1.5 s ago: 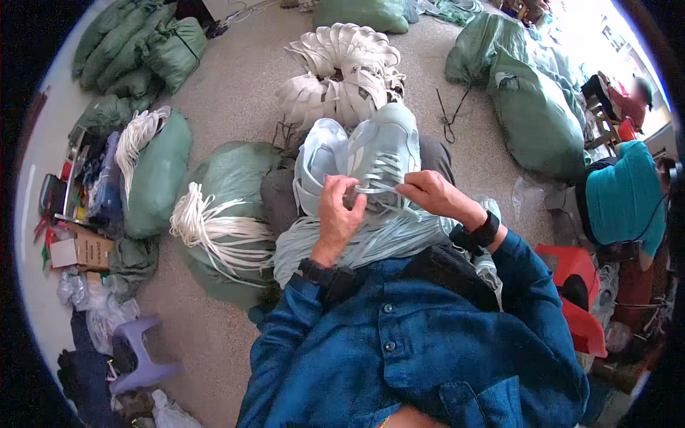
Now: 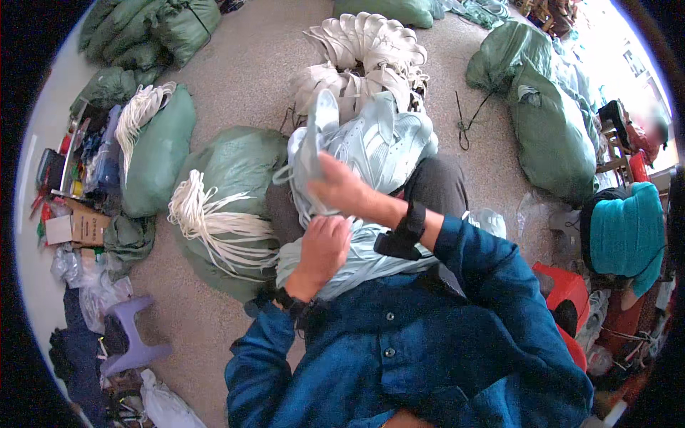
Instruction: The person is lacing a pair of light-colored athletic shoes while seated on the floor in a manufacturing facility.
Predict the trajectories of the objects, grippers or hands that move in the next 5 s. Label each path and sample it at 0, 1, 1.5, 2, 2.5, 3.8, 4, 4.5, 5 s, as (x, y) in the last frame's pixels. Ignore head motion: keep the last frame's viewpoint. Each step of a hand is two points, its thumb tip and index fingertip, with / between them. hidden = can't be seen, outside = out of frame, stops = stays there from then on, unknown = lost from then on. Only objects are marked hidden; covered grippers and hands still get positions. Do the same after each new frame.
light blue shoe upper: (318, 144) (334, 162) stops
light blue shoe upper: (380, 146) (401, 159) (404, 161) stops
light blue shoelace: hidden hidden hidden (407, 230) (406, 232) (439, 207) (412, 206) (416, 203) (422, 196)
left hand: (348, 235)/(347, 225) (321, 207)/(323, 201) (391, 197)/(386, 180) (400, 242)/(397, 236) (388, 227)/(389, 225) (386, 201)/(380, 193) (410, 191)/(402, 184) (412, 199)/(410, 185) (418, 197)/(415, 184)
right hand: (321, 168)/(324, 167) (425, 224)/(420, 219) (430, 233)/(426, 226) (428, 235)/(424, 227) (428, 239)/(424, 230) (453, 169)/(446, 168) (423, 194)/(418, 198) (421, 183)/(419, 189) (428, 180)/(432, 179)

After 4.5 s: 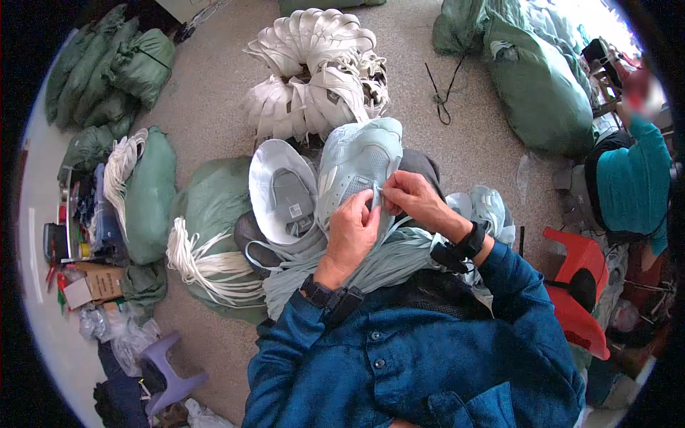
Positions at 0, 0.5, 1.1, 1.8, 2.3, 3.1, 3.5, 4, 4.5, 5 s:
light blue shoelace: (383, 214) (387, 205) (386, 209) (340, 185) (396, 183) (396, 186) (410, 197) (403, 199) (388, 191) (380, 191)
left hand: (377, 211)/(372, 196) (382, 208)/(377, 193) (373, 209)/(375, 200) (246, 205)/(270, 212) (366, 244)/(379, 244) (378, 237)/(377, 236) (348, 236)/(350, 240) (361, 224)/(360, 226) (374, 211)/(370, 210) (363, 195)/(361, 185)
right hand: (384, 191)/(384, 197) (390, 187)/(395, 184) (385, 192)/(399, 191) (385, 191)/(392, 178) (457, 151)/(443, 137) (400, 225)/(396, 223) (469, 183)/(471, 184) (440, 201)/(443, 205) (383, 213)/(377, 205) (396, 199)/(394, 201)

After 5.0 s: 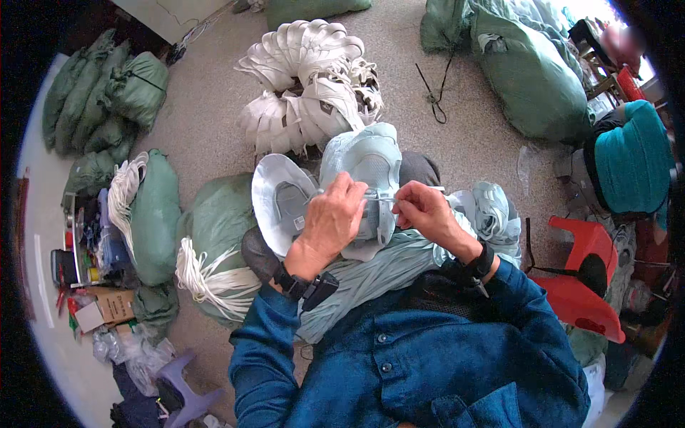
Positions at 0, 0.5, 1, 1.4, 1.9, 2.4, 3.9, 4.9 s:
light blue shoelace: (382, 197) (391, 196) (378, 206) (360, 187) (374, 190) (377, 195) (363, 199) (356, 191)
left hand: (366, 202)/(363, 192) (355, 188)/(348, 170) (361, 181)/(346, 174) (326, 168)/(320, 141) (349, 195)/(359, 181) (351, 205)/(358, 188) (352, 198)/(348, 188) (346, 180)/(357, 178)
right hand: (399, 203)/(397, 205) (400, 221)/(399, 218) (383, 212)/(382, 209) (360, 175)/(354, 177) (379, 179)/(376, 189) (386, 189)/(377, 194) (366, 195)/(367, 199) (360, 201)/(362, 190)

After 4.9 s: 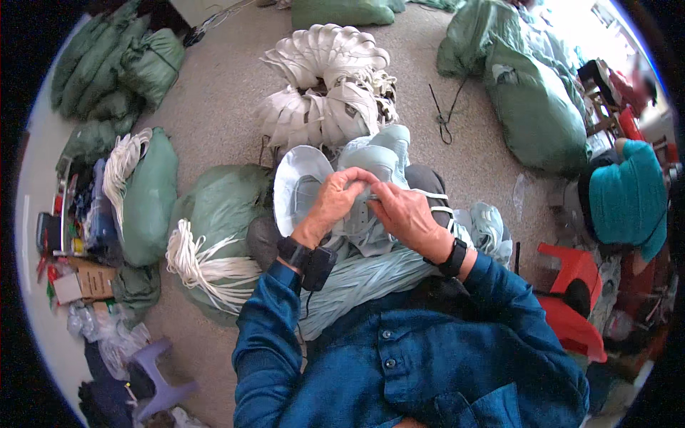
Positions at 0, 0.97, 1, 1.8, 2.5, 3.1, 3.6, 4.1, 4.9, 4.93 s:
light blue shoelace: (372, 193) (371, 202) (372, 202) (378, 194) (386, 192) (398, 194) (394, 198) (410, 196) (419, 192) (420, 192)
left hand: (364, 181)/(374, 181) (356, 201)/(361, 193) (359, 203)/(362, 199) (366, 222)/(368, 217) (274, 242)/(276, 235) (360, 199)/(358, 198) (357, 199)/(359, 196) (364, 199)/(364, 197) (354, 195)/(354, 183) (355, 195)/(354, 183)
right hand: (375, 203)/(379, 193) (377, 182)/(375, 173) (378, 189)/(375, 178) (367, 153)/(365, 148) (464, 146)/(456, 143) (465, 180)/(461, 174) (430, 201)/(430, 193) (380, 220)/(383, 214) (362, 200)/(372, 198) (363, 201)/(372, 199)

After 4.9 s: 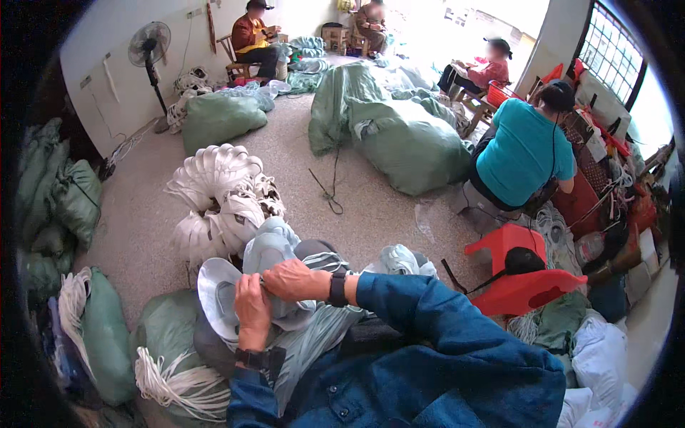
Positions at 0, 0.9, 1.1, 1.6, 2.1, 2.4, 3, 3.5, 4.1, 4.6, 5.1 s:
light blue shoelace: (311, 262) (290, 270) (277, 284) (278, 279) (276, 276) (283, 274) (275, 272) (277, 263) (276, 265) (282, 273) (274, 271)
right hand: (269, 287)/(277, 283) (294, 307)/(299, 303) (283, 294)/(286, 292) (277, 279)/(279, 277) (281, 283)/(288, 278) (259, 245)/(254, 246) (279, 282)/(280, 275) (280, 280)/(282, 278) (277, 282)/(280, 277) (293, 296)/(282, 290) (276, 285)/(282, 279)

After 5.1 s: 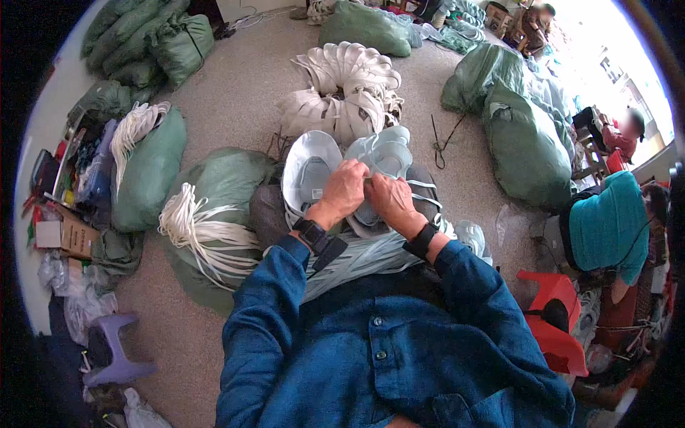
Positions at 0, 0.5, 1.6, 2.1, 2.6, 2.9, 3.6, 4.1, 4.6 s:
light blue shoelace: (375, 173) (386, 184) (380, 184) (373, 171) (378, 173) (378, 172) (378, 180) (374, 182) (382, 183)
left hand: (362, 177)/(365, 173) (370, 192)/(364, 184) (363, 215)/(366, 210) (338, 175)/(338, 151) (363, 228)/(365, 223) (366, 227)/(367, 223) (343, 211)/(343, 209) (338, 214)/(340, 207) (350, 218)/(350, 215)
right hand: (368, 188)/(375, 186) (416, 213)/(418, 218) (415, 153)/(405, 143) (404, 141)/(396, 134) (385, 138)/(377, 141) (394, 143)/(384, 145) (362, 197)/(362, 193) (354, 205)/(355, 203) (360, 221)/(356, 217)

